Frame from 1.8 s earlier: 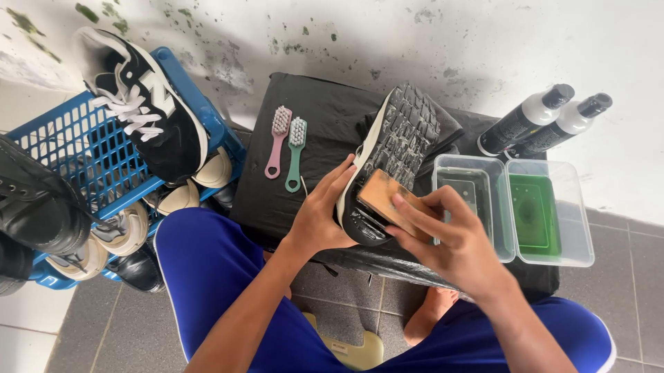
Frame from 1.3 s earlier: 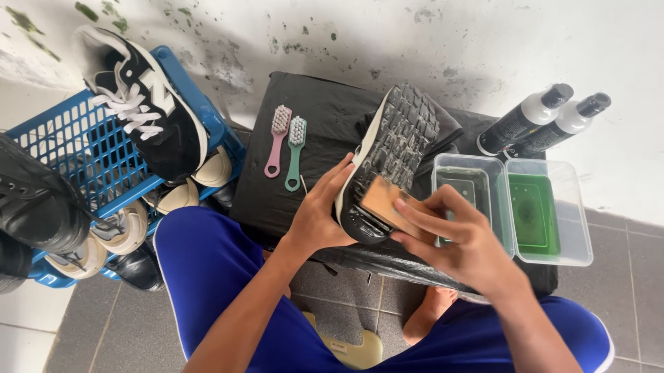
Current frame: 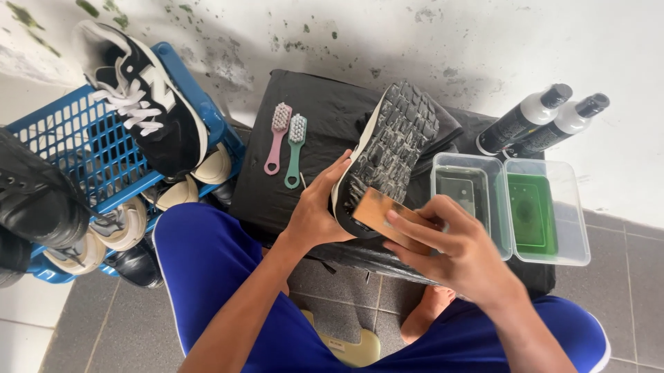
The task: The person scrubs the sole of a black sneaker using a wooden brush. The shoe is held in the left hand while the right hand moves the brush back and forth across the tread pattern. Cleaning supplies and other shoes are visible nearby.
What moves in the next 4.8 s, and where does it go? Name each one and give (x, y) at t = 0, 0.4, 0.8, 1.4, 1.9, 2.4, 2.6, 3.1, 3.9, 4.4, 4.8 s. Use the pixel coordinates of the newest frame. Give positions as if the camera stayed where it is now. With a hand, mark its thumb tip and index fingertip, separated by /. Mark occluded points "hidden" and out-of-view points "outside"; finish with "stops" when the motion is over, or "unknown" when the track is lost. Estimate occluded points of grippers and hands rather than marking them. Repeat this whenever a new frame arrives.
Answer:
wooden scrub brush: (391, 220) (390, 215) (389, 219) (382, 226) (398, 191) (394, 188) (399, 188) (401, 188) (414, 190) (401, 190) (425, 185)
left hand: (369, 226)/(351, 165) (369, 226)/(352, 165) (368, 227)/(352, 167) (366, 217)/(349, 164) (381, 228)/(361, 163) stops
right hand: (394, 248)/(384, 219) (393, 246)/(385, 212) (390, 245)/(383, 218) (385, 261)/(376, 228) (391, 216)/(394, 185) (391, 208)/(391, 179) (394, 211)/(394, 183) (397, 210)/(395, 183) (408, 209)/(409, 184) (395, 210)/(397, 184) (424, 206)/(425, 179)

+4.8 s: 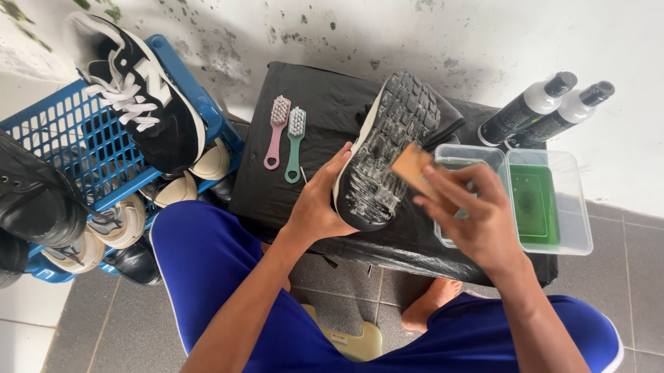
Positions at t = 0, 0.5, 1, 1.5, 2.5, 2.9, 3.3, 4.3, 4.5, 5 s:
black sneaker with soapy sole: (386, 151) (383, 150) (380, 149) (381, 149) (377, 153) (369, 160) stops
wooden scrub brush: (424, 178) (438, 164) (425, 180) (424, 179) (428, 170) (420, 181) (418, 189) (418, 188) (417, 190) (419, 178)
left hand: (380, 223)/(352, 148) (383, 221)/(344, 144) (378, 218)/(346, 144) (378, 220)/(344, 146) (370, 226)/(341, 151) (358, 232)/(332, 158) (352, 240)/(333, 157) stops
right hand: (424, 200)/(425, 172) (426, 184)/(442, 151) (421, 202)/(424, 169) (420, 199)/(425, 166) (421, 191)/(429, 162) (416, 204)/(418, 174) (415, 210)/(416, 179) (412, 212)/(415, 180) (413, 211)/(414, 180) (411, 200)/(419, 169)

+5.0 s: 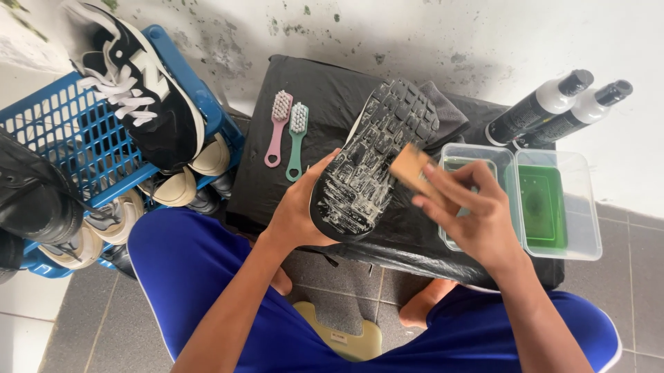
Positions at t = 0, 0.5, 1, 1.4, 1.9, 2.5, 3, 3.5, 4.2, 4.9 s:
wooden scrub brush: (424, 178) (429, 175) (431, 166) (437, 151) (439, 151) (440, 156) (439, 157) (456, 148) (450, 155) (452, 149)
right hand: (415, 201)/(425, 169) (422, 199)/(428, 168) (422, 185)/(434, 158) (430, 169)/(439, 143) (431, 171)/(441, 142) (430, 175)/(440, 147) (427, 177)/(439, 149) (449, 165)/(461, 140) (439, 171)/(455, 145) (441, 166)/(457, 138)

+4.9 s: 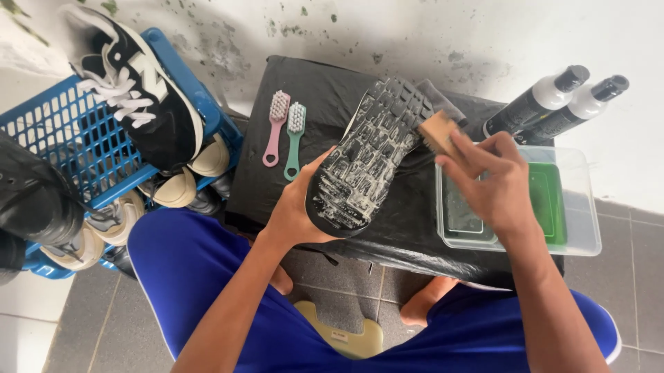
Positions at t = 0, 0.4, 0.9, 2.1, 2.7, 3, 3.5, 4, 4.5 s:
wooden scrub brush: (449, 144) (451, 142) (442, 149) (444, 129) (444, 126) (446, 121) (442, 124) (437, 130) (436, 130)
right hand: (439, 161)/(455, 133) (439, 157)/(456, 127) (431, 167)/(444, 138) (433, 145)/(447, 116) (441, 145)/(451, 109) (441, 142)/(450, 117) (439, 143)/(445, 121) (432, 152)/(440, 131) (430, 150)/(440, 128)

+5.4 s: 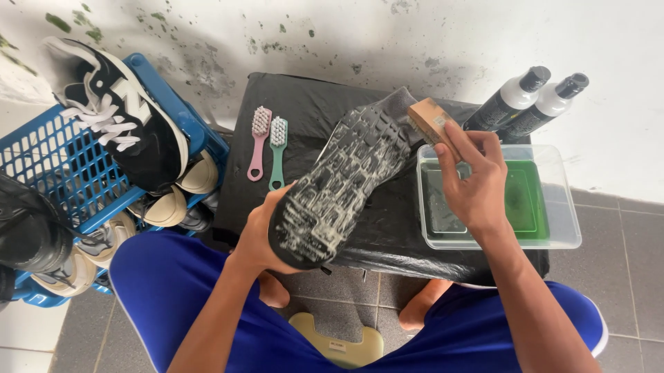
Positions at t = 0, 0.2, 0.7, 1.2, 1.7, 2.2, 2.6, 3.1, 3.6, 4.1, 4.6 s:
wooden scrub brush: (437, 130) (432, 134) (423, 141) (421, 141) (413, 155) (419, 156) (421, 157) (418, 162) (430, 159) (421, 172) (422, 159)
left hand: (321, 268)/(301, 187) (319, 279)/(300, 189) (312, 280)/(297, 184) (307, 266)/(294, 177) (306, 267)/(296, 177) (311, 259)/(298, 176) (310, 268)/(299, 178) (313, 264)/(301, 177) (313, 262)/(302, 177) stops
right hand: (436, 144)/(447, 122) (431, 147)/(440, 125) (423, 156)/(430, 134) (420, 155)/(425, 135) (413, 176)/(413, 152) (418, 176)/(418, 153) (417, 177)/(419, 153) (418, 184)/(420, 159) (425, 179)/(427, 155) (417, 194)/(418, 168) (419, 177)/(421, 154)

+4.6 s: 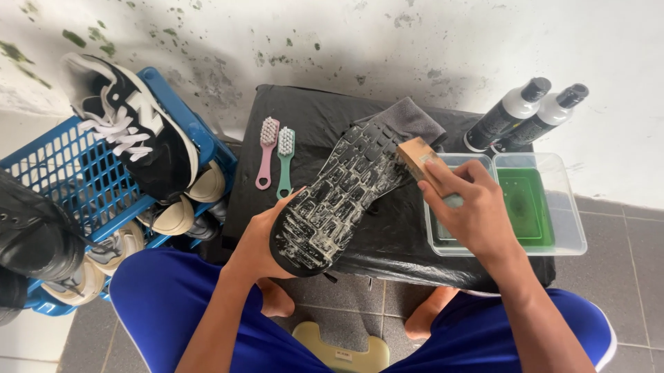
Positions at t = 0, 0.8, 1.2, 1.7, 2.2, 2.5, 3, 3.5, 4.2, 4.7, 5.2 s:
wooden scrub brush: (426, 168) (430, 161) (429, 153) (423, 148) (417, 156) (413, 160) (410, 165) (402, 171) (389, 177) (390, 168) (404, 150)
left hand: (319, 263)/(309, 182) (317, 280)/(309, 185) (322, 282)/(313, 187) stops
right hand: (423, 185)/(426, 162) (424, 180)/(429, 157) (423, 169)/(428, 148) (419, 165)/(424, 142) (414, 171)/(420, 149) (411, 178)/(413, 155) (410, 184)/(411, 162) (404, 196)/(403, 171) (392, 202)/(389, 178) (393, 193)/(393, 170) (404, 170)/(409, 148)

